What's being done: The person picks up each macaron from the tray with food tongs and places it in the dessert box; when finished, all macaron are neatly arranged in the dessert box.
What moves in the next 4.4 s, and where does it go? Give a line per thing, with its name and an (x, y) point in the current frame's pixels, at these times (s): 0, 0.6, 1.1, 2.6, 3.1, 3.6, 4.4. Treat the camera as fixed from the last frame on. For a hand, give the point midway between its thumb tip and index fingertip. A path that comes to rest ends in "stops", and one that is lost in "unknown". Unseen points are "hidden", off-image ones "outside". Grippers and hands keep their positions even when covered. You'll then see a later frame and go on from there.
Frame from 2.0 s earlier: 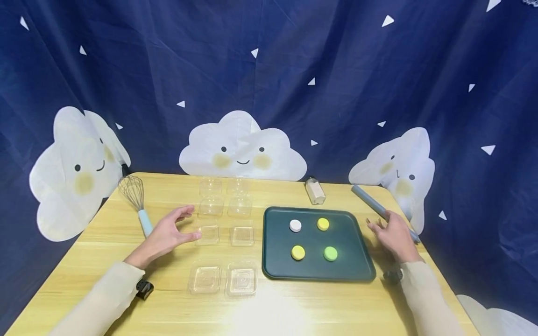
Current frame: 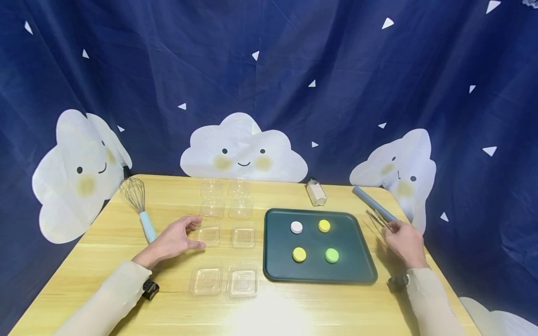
metal food tongs: (381, 221) (380, 194) (341, 192) (311, 225) (311, 227) (309, 227) (315, 191)
white macaron: (296, 227) (296, 227) (296, 227) (296, 227) (296, 227) (295, 226) (301, 185)
right hand: (386, 228) (383, 198) (347, 197) (316, 228) (315, 231) (314, 229) (319, 197)

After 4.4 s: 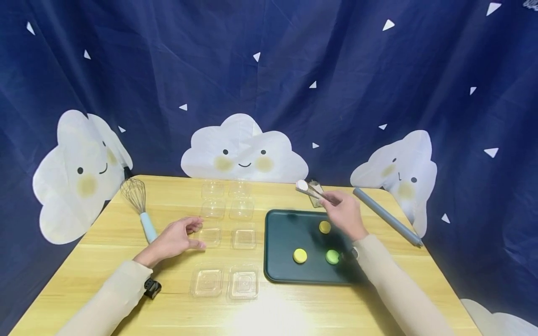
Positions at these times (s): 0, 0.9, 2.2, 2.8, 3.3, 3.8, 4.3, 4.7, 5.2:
metal food tongs: (316, 192) (257, 188) (217, 230) (218, 230) (219, 231) (221, 230) (229, 219) (255, 199) (291, 185)
white macaron: (302, 186) (239, 183) (204, 233) (206, 233) (207, 235) (207, 236) (206, 236) (206, 236) hidden
left hand: (202, 233) (202, 233) (202, 234) (202, 234) (202, 233) (203, 234) (202, 233) (198, 217) (227, 221)
right hand: (320, 198) (259, 191) (220, 231) (222, 231) (223, 232) (226, 231) (233, 219) (257, 201) (293, 189)

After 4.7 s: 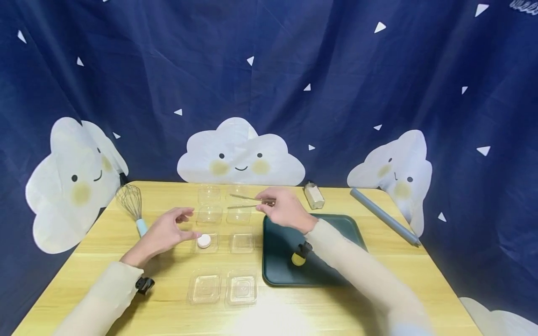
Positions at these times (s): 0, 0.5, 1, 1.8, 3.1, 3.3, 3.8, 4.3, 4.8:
metal food tongs: (251, 202) (287, 187) (319, 195) (337, 220) (336, 228) (336, 227) (335, 213) (324, 190) (305, 181)
yellow macaron: (323, 229) (323, 229) (323, 229) (323, 229) (322, 227) (321, 227) (319, 210) (310, 183) (289, 174)
left hand: (195, 222) (224, 224) (233, 235) (234, 239) stops
right hand: (253, 204) (290, 191) (324, 198) (341, 224) (341, 230) (341, 231) (339, 216) (331, 193) (310, 185)

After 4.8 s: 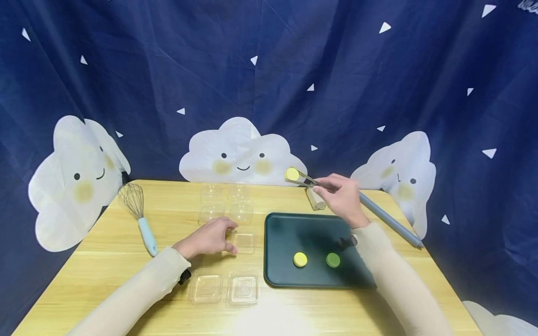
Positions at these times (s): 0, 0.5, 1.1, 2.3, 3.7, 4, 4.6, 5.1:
metal food tongs: (308, 182) (285, 190) (266, 214) (258, 235) (258, 235) (258, 235) (261, 230) (283, 223)
yellow macaron: (292, 175) (267, 185) (247, 213) (243, 238) stops
left hand: (236, 240) (235, 241) (235, 240) (235, 240) (235, 240) (235, 240) (235, 232) (222, 239)
right hand: (313, 185) (289, 193) (268, 217) (261, 237) (261, 237) (261, 237) (265, 232) (285, 227)

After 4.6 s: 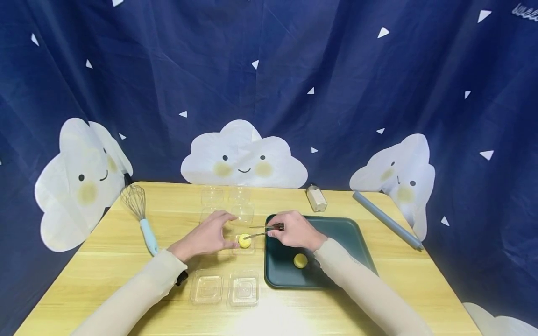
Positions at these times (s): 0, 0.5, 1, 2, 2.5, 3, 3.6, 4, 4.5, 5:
metal food tongs: (262, 231) (284, 224) (310, 233) (316, 258) (316, 259) (315, 257) (317, 247) (316, 222) (293, 211) (251, 231)
yellow macaron: (300, 260) (300, 260) (300, 260) (300, 260) (301, 260) (300, 258) (302, 246) (300, 218) (274, 205) (231, 230)
clear plastic dessert box base: (207, 289) (207, 289) (207, 289) (207, 286) (207, 281) stops
left hand: (236, 232) (224, 239) (207, 273) (207, 283) (206, 280) (203, 277) stops
right hand: (266, 232) (286, 228) (313, 236) (321, 260) (320, 261) (319, 260) (321, 250) (318, 227) (294, 215) (253, 234)

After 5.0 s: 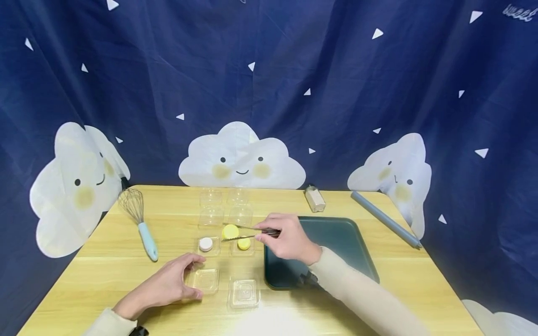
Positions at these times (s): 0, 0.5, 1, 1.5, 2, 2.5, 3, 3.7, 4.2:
metal food tongs: (250, 232) (231, 262) (227, 270) (221, 273) (218, 274) (218, 273) (218, 275) (224, 268) (261, 235)
yellow macaron: (230, 231) (215, 268) (213, 276) (208, 280) stops
left hand: (203, 279) (203, 279) (202, 280) (202, 280) (202, 280) (202, 280) (202, 279) (201, 275) (215, 261)
right hand: (252, 235) (235, 264) (231, 269) (225, 274) (221, 274) (221, 274) (222, 275) (227, 267) (262, 237)

